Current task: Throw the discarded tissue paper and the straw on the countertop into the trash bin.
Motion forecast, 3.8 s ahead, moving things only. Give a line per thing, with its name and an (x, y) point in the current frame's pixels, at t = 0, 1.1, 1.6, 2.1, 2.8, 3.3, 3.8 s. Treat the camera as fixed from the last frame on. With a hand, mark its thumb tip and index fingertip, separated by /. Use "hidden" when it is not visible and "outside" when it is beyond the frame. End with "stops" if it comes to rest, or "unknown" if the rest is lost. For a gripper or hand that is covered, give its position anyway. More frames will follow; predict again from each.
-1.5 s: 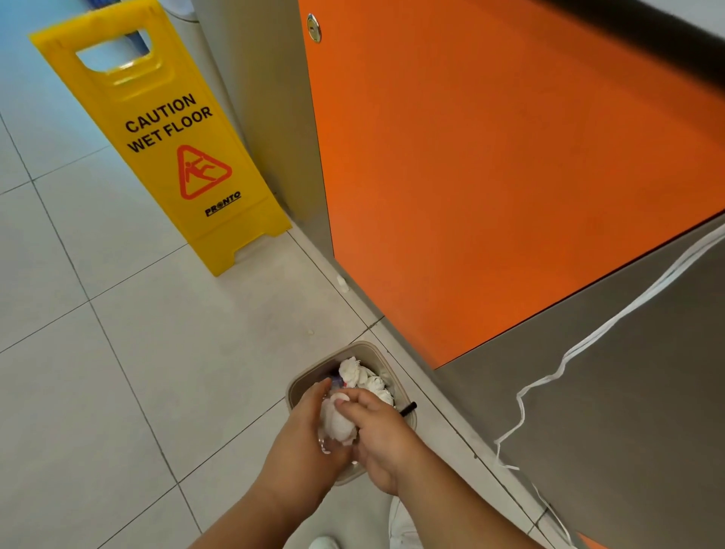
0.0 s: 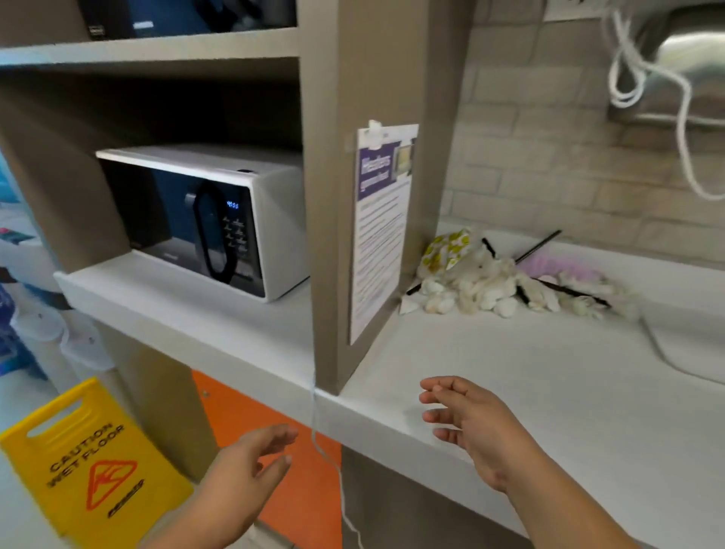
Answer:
black straw: (570, 292) (570, 292) (550, 305) (542, 292) (518, 293) (510, 281) (512, 290)
small crumpled white tissue: hidden hidden (564, 296) (559, 320) (509, 301) (505, 289) (497, 288)
large white tissue: hidden (588, 305) (574, 308) (551, 348) (560, 369) (560, 369) (568, 326)
left hand: (290, 460)/(306, 437) (499, 330)/(511, 322) (502, 330)/(513, 322) (531, 326)/(538, 317) (523, 304)/(517, 287) (515, 283)/(515, 276) (515, 284)/(511, 274)
right hand: (438, 390)/(421, 390) (591, 315)/(585, 306) (565, 313)/(571, 292) (553, 319)/(548, 315) (572, 323)/(563, 318) (545, 342)/(536, 321) (551, 302)/(544, 292)

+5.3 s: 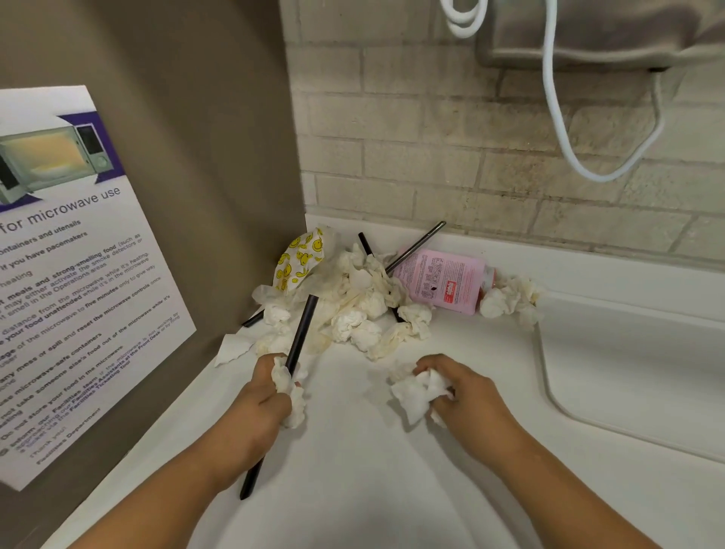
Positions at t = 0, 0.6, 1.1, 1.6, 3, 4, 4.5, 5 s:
black straw: (281, 394) (156, 463) outside outside outside outside outside outside
small crumpled white tissue: (289, 392) (178, 454) outside outside outside hidden hidden hidden
large white tissue: (417, 394) (324, 413) outside outside outside stops
left hand: (289, 409)/(290, 384) (194, 454)/(190, 439) outside outside outside outside outside outside
right hand: (442, 399)/(413, 379) (346, 415)/(310, 391) outside outside outside outside outside outside

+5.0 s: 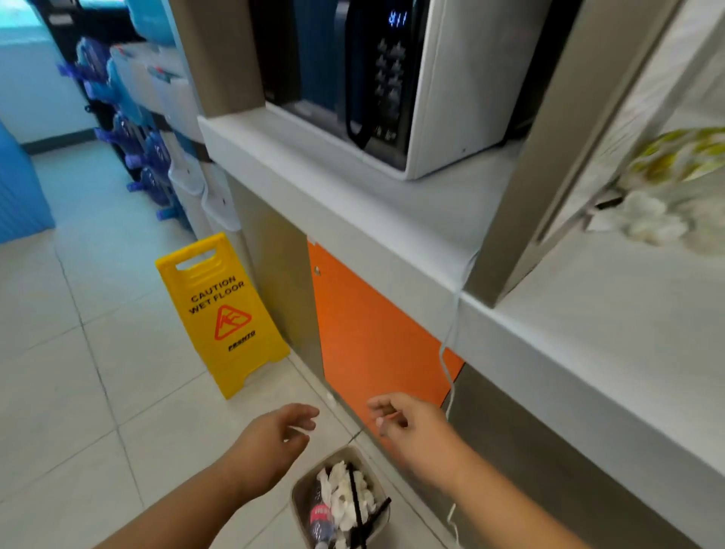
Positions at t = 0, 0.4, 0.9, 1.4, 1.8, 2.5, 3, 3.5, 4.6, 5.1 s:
left hand: (304, 433)/(321, 412) (398, 387)/(426, 372) (651, 306)/(693, 294) outside outside outside outside outside outside outside
right hand: (377, 419)/(364, 409) (590, 372)/(571, 358) outside outside outside outside outside outside outside outside

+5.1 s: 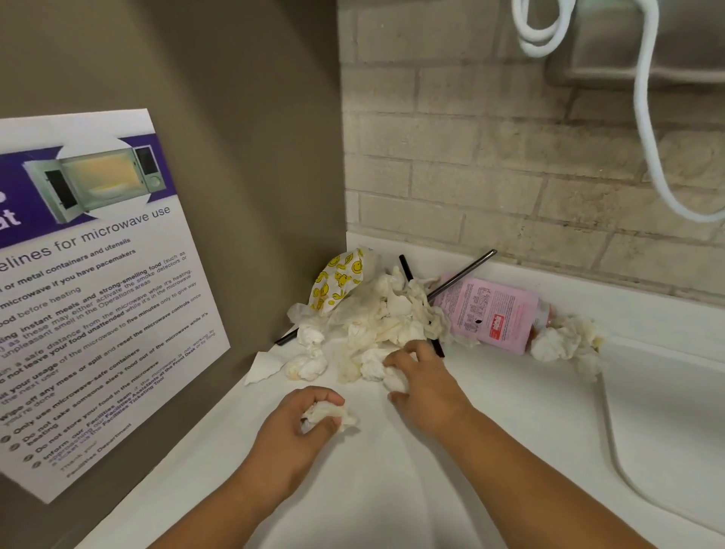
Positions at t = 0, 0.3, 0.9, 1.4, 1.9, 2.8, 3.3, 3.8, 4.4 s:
twisted off-white tissue: (327, 417) (325, 418) (237, 490) outside outside outside outside outside hidden
white tissue wad: (382, 369) (382, 389) (330, 448) outside outside outside outside outside hidden
left hand: (338, 419)/(346, 404) (333, 422)/(341, 409) (252, 500)/(259, 479) outside outside outside outside outside outside
right hand: (389, 390)/(384, 360) (391, 401)/(388, 383) (338, 469)/(342, 447) outside outside outside outside outside outside

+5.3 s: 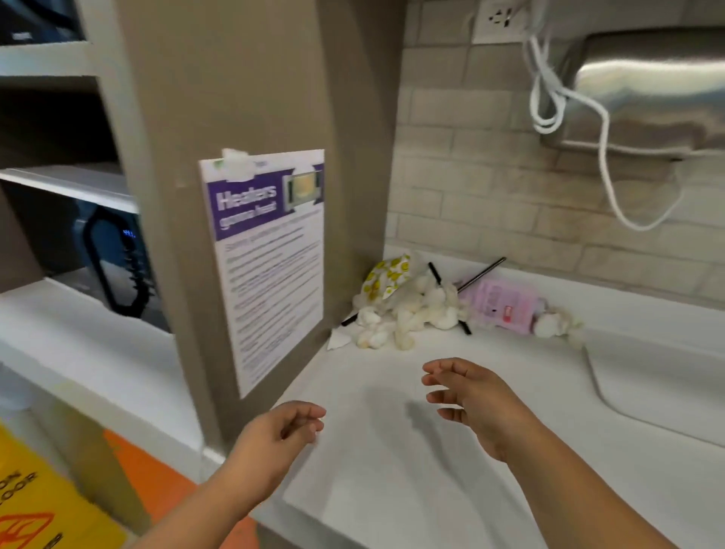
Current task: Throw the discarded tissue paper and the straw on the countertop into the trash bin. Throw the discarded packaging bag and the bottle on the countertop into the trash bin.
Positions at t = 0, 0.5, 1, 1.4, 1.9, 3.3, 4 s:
pink packaging bag: (501, 306) (501, 306) (501, 306) (498, 310) (487, 327) (473, 327) (389, 339)
plastic bottle with pink cap: (539, 309) (539, 309) (539, 307) (528, 303) (506, 319) (556, 348) (489, 376)
left hand: (310, 431)/(324, 419) (427, 380)/(437, 376) (447, 363)/(456, 361) (453, 356)/(462, 353) (469, 350)/(477, 338) (443, 325)/(460, 332) (350, 339)/(367, 346)
right hand: (436, 374)/(423, 372) (525, 351)/(518, 351) (535, 313)/(538, 297) (517, 306)/(523, 292) (500, 347)/(495, 321) (552, 370)/(550, 349) (516, 380)/(498, 353)

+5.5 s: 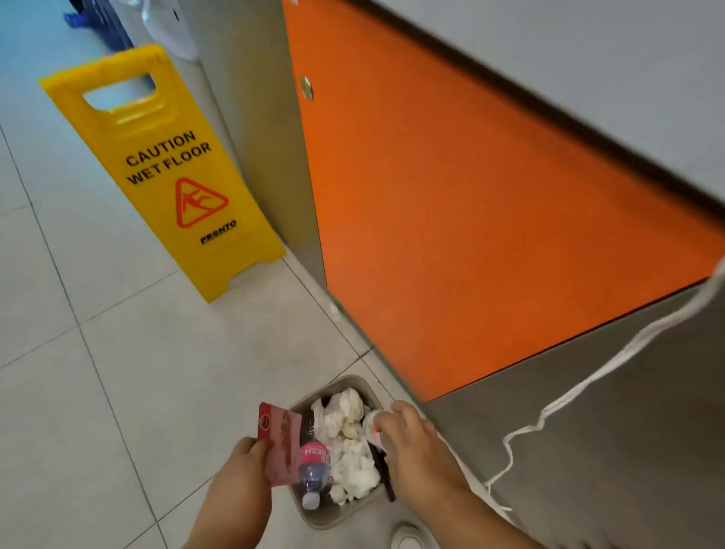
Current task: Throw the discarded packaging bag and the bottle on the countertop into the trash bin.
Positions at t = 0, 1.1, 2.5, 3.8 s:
pink packaging bag: (280, 444) (303, 471) hidden hidden
plastic bottle with pink cap: (377, 429) (382, 450) hidden hidden
left hand: (256, 470)/(278, 436) (304, 451)/(311, 436) unknown
right hand: (395, 444)/(372, 420) (422, 455)/(403, 431) unknown

